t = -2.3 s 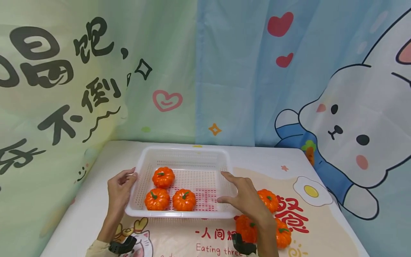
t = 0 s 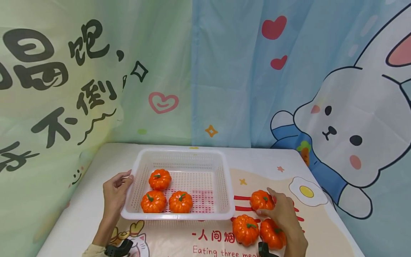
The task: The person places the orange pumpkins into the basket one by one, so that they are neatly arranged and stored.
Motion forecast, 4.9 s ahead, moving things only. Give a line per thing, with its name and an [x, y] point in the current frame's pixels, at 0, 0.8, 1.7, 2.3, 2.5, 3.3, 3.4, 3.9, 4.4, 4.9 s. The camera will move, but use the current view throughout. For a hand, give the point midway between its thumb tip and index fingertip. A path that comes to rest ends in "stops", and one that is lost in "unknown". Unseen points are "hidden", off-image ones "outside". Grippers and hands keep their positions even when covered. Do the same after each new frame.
small orange pumpkin: [262, 202] [262, 202] [261, 200] [260, 198] [260, 198] [259, 198] [259, 198] [259, 197] stops

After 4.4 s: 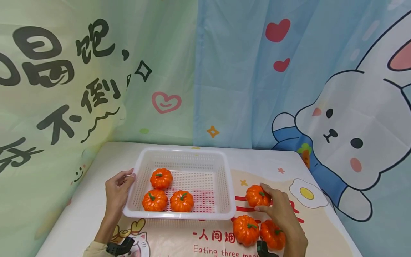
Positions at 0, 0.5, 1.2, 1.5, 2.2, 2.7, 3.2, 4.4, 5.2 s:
small orange pumpkin: [258, 196] [258, 196] [259, 195] [258, 195] [258, 194] [257, 192] [256, 189] [251, 188] [247, 188]
right hand: [261, 193] [260, 192] [262, 192] [262, 192] [261, 191] [260, 189] [258, 187] [254, 185] [251, 185]

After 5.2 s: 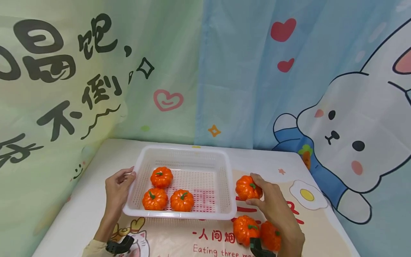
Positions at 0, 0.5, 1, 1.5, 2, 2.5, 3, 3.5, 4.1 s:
small orange pumpkin: [249, 188] [245, 187] [241, 184] [235, 183] [229, 183] [223, 182] [217, 182] [212, 181] [208, 179]
right hand: [252, 185] [248, 184] [243, 181] [239, 180] [232, 179] [227, 178] [221, 178] [216, 178] [212, 176]

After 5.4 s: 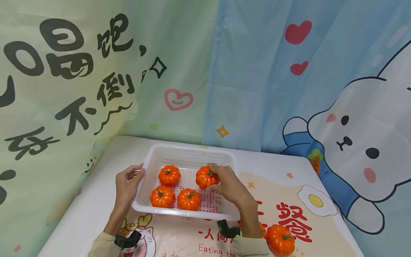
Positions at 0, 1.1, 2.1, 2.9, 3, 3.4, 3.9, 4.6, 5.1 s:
small orange pumpkin: [207, 178] [203, 174] [201, 169] [196, 171] [195, 172] [194, 176] [191, 178] stops
right hand: [211, 175] [208, 173] [204, 167] [201, 169] [200, 170] [198, 174] stops

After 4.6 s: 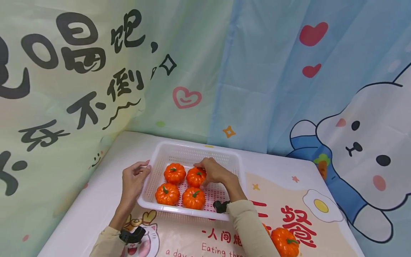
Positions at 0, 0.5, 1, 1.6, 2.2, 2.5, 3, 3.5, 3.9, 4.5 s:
right hand: [201, 175] [202, 174] [207, 172] [218, 171] [232, 175] [240, 179] [252, 185] [261, 197] [261, 210] [260, 224]

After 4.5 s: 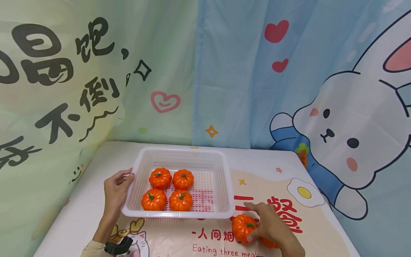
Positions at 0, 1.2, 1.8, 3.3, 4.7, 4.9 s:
small orange pumpkin: [245, 228] [245, 228] [250, 227] [249, 214] [224, 199] [222, 198]
right hand: [247, 217] [244, 222] [248, 221] [249, 210] [231, 198] [228, 197]

